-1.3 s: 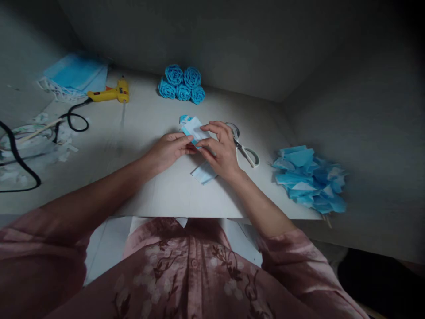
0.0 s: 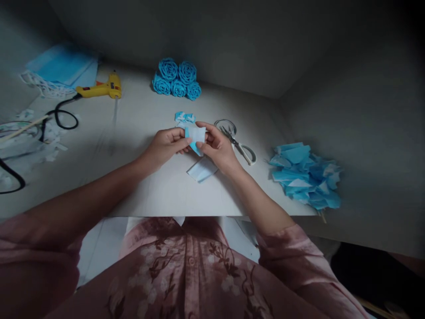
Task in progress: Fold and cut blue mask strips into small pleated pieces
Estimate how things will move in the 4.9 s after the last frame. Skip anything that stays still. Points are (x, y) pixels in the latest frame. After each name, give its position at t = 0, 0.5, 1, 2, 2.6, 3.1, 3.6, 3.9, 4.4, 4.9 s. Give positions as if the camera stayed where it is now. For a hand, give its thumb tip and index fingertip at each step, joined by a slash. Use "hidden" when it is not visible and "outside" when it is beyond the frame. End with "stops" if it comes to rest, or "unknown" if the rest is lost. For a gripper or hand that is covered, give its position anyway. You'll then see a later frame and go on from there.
blue and white mask piece: (195, 138) (197, 138) (198, 144) (193, 147) (191, 147) (192, 148) (198, 143) (198, 145) (196, 146) (198, 140)
left hand: (196, 141)/(191, 144) (194, 143)/(189, 151) (195, 144)/(188, 154) (197, 142)/(188, 150) (192, 141)/(187, 144) (194, 144)/(189, 146) (196, 144)/(190, 146) (198, 145)/(188, 148) stops
right hand: (193, 142)/(194, 124) (194, 142)/(194, 130) (196, 139)/(194, 134) (198, 143)/(193, 142) (197, 137)/(193, 134) (190, 148)/(188, 134) (195, 143)/(194, 126) (193, 145)/(191, 128) unknown

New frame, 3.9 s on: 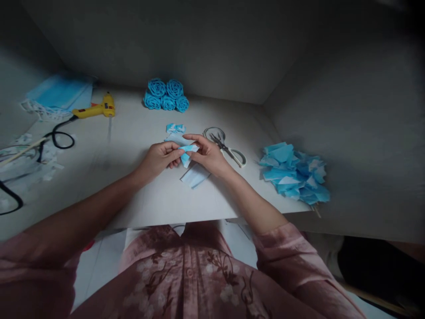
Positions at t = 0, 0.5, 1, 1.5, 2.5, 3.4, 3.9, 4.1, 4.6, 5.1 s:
blue and white mask piece: (188, 153) (187, 154) (188, 148) (189, 153) (187, 150) (185, 151) (184, 148) (182, 145) (185, 150) (189, 151)

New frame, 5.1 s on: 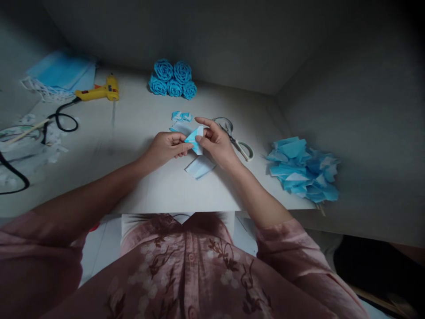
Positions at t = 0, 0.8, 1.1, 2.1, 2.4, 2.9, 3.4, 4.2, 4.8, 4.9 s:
blue and white mask piece: (195, 140) (193, 139) (194, 139) (187, 130) (188, 130) (189, 133) (188, 135) (190, 139) (192, 144) (191, 145)
left hand: (194, 146)/(187, 149) (191, 141)/(184, 149) (192, 138)/(184, 149) (190, 136)/(182, 143) (191, 138)/(182, 145) (191, 141)/(182, 147) (193, 143)/(185, 148) (192, 148)/(185, 153) stops
right hand: (192, 136)/(193, 120) (195, 134)/(192, 119) (192, 138)/(193, 117) (188, 141)/(190, 142) (191, 136)/(194, 139) (192, 136)/(193, 129) (190, 137)/(187, 128) (186, 140)/(196, 143) (187, 140)/(191, 140) (188, 139)/(191, 141)

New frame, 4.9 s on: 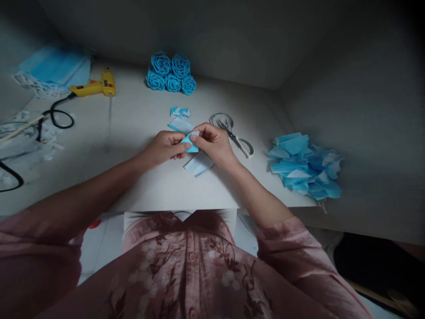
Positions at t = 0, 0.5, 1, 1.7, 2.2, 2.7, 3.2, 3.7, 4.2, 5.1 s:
blue and white mask piece: (190, 142) (188, 141) (189, 143) (188, 140) (184, 133) (185, 133) (187, 135) stops
left hand: (190, 147)/(184, 152) (191, 145)/(183, 149) (193, 142)/(184, 147) (189, 139)/(182, 145) (188, 133)/(180, 141) (189, 134)/(182, 143) (189, 138)/(184, 144) (189, 140)/(186, 143) stops
right hand: (186, 136)/(190, 137) (193, 137)/(184, 137) (191, 138)/(183, 141) (195, 131)/(190, 118) (185, 142)/(185, 141) (186, 139)/(188, 139) (187, 139)/(189, 124) (186, 139)/(186, 121) (189, 136)/(187, 121) (237, 107)/(234, 99)

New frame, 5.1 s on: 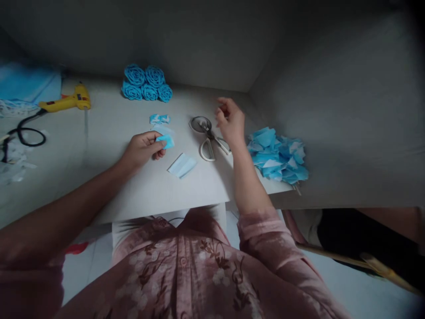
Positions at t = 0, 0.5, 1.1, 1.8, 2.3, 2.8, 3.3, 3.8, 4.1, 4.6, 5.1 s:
left hand: (169, 145)/(164, 147) (168, 143)/(164, 145) (170, 146)/(164, 147) (170, 146)/(164, 148) (168, 146)/(165, 148) (175, 151)/(168, 152) (175, 146)/(169, 148) (172, 146)/(165, 148) (170, 142)/(165, 145) stops
right hand: (211, 110)/(208, 102) (210, 130)/(207, 130) (190, 127)/(187, 132) (175, 144)/(172, 147) (174, 146)/(170, 148) (171, 145)/(160, 132) (169, 136)/(166, 122) (169, 139)/(166, 124) (169, 139)/(165, 124) (169, 142)/(165, 127) (168, 145)/(164, 129)

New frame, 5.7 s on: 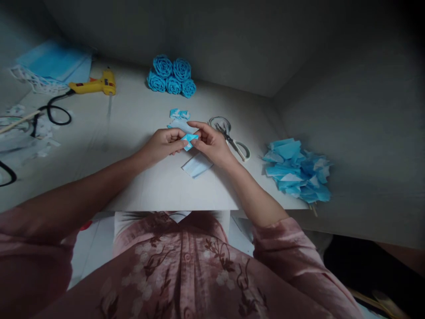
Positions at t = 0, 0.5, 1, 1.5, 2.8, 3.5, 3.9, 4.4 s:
blue and white mask piece: (190, 141) (186, 136) (187, 135) (189, 139) (191, 149) (192, 150) (190, 149) (188, 136)
left hand: (190, 145)/(185, 145) (186, 140)/(180, 140) (187, 139)/(181, 139) (187, 142)/(182, 143) (192, 151)/(186, 152) (194, 153)/(188, 153) (195, 151)/(188, 153) (190, 138)/(182, 139)
right hand: (188, 141)/(184, 125) (236, 115)/(232, 108) (227, 129)/(223, 129) unknown

